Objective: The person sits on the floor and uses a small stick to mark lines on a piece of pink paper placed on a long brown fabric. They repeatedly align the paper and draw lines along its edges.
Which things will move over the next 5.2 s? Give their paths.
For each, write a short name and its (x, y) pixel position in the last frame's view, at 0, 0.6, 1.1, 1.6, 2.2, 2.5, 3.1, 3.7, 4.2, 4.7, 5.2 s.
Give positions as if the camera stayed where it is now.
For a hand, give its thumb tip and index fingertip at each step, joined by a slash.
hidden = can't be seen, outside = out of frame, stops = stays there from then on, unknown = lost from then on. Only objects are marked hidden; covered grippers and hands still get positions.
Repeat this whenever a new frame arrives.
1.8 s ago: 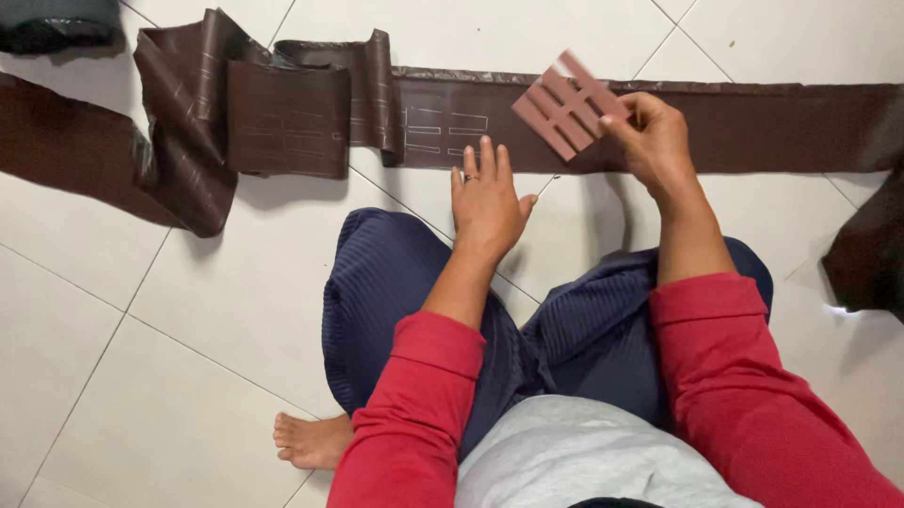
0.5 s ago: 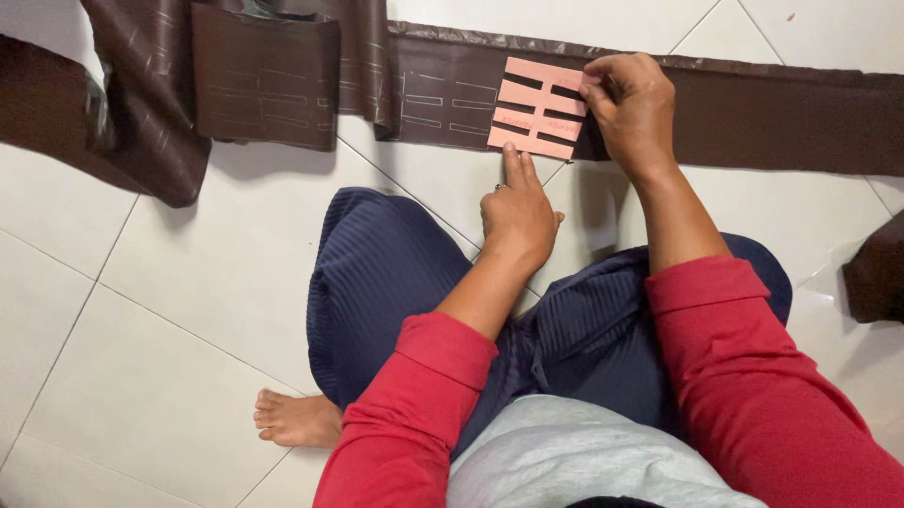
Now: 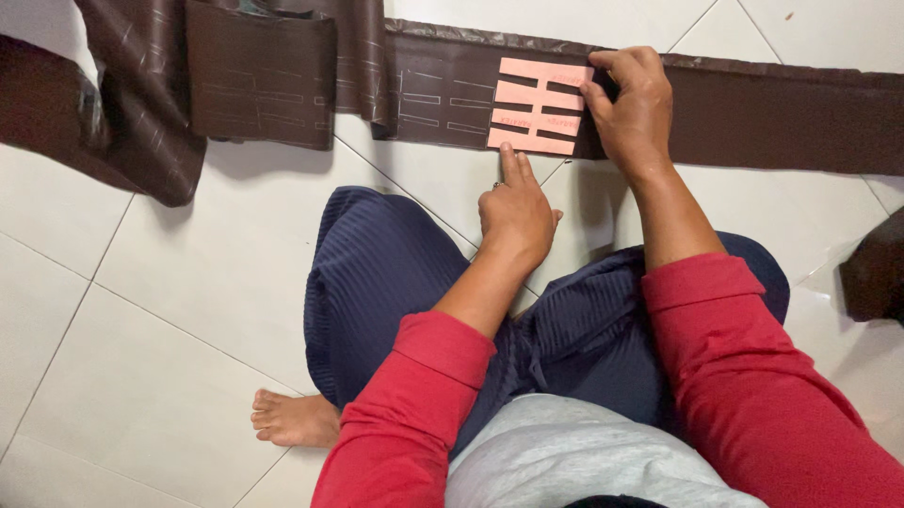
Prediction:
thin marking stick: hidden hidden hidden hidden hidden hidden hidden hidden hidden (591, 87) (515, 128)
left hand: (557, 214)/(515, 154) (557, 213)/(513, 155) (557, 214)/(512, 154) (556, 216)/(516, 152) (556, 215)/(515, 153) (557, 215)/(516, 155) (555, 214)/(523, 148) (554, 213)/(530, 146) (556, 212)/(532, 145) (531, 201)/(546, 145) (543, 206)/(536, 184)
right hand: (584, 84)/(594, 60) (581, 86)/(588, 66) (578, 81)/(585, 67) (577, 83)/(585, 67) (577, 83)/(584, 68) (577, 80)/(585, 68) (578, 86)/(586, 70) (581, 87)/(587, 67) (580, 87)/(587, 69) (622, 54)/(596, 68) (526, 125)/(528, 123)

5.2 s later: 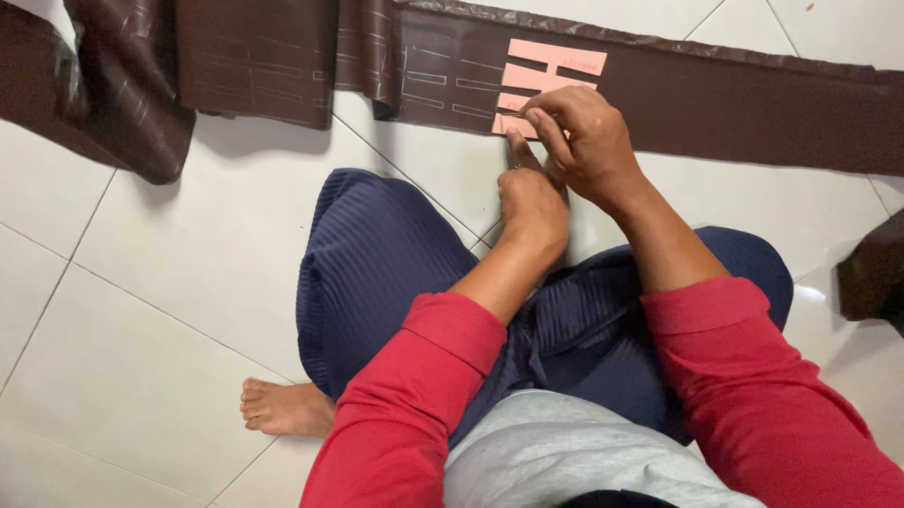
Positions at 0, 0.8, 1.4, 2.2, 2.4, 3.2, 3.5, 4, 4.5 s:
thin marking stick: (520, 114) (544, 115) (519, 110) (517, 96) (531, 95) (525, 90) (520, 88) (520, 74) (519, 72)
left hand: (542, 197)/(537, 174) (539, 187)/(552, 130) (543, 195)/(534, 170) (545, 190)/(540, 156) (543, 188)/(551, 134) (543, 190)/(540, 145) (546, 194)/(539, 178) (548, 190)/(540, 151) (545, 192)/(539, 156)
right hand: (531, 112)/(534, 110) (547, 104)/(554, 109) (531, 106)/(535, 103) (533, 99)/(535, 94) (546, 93)/(549, 94) (537, 85)/(540, 85) (531, 86)/(534, 84) (529, 82)/(533, 78) (528, 80)/(531, 75)

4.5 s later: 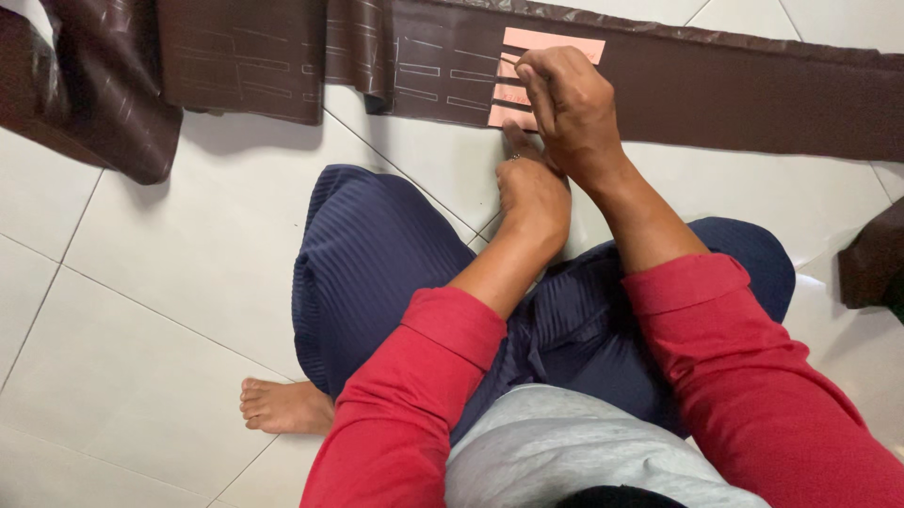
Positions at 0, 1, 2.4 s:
thin marking stick: (513, 61) (565, 57) (606, 85)
left hand: (542, 184)/(535, 147) (536, 182)/(549, 122) (532, 185)/(547, 118)
right hand: (522, 69)/(525, 64) (581, 45)/(579, 48) (626, 68)/(622, 77)

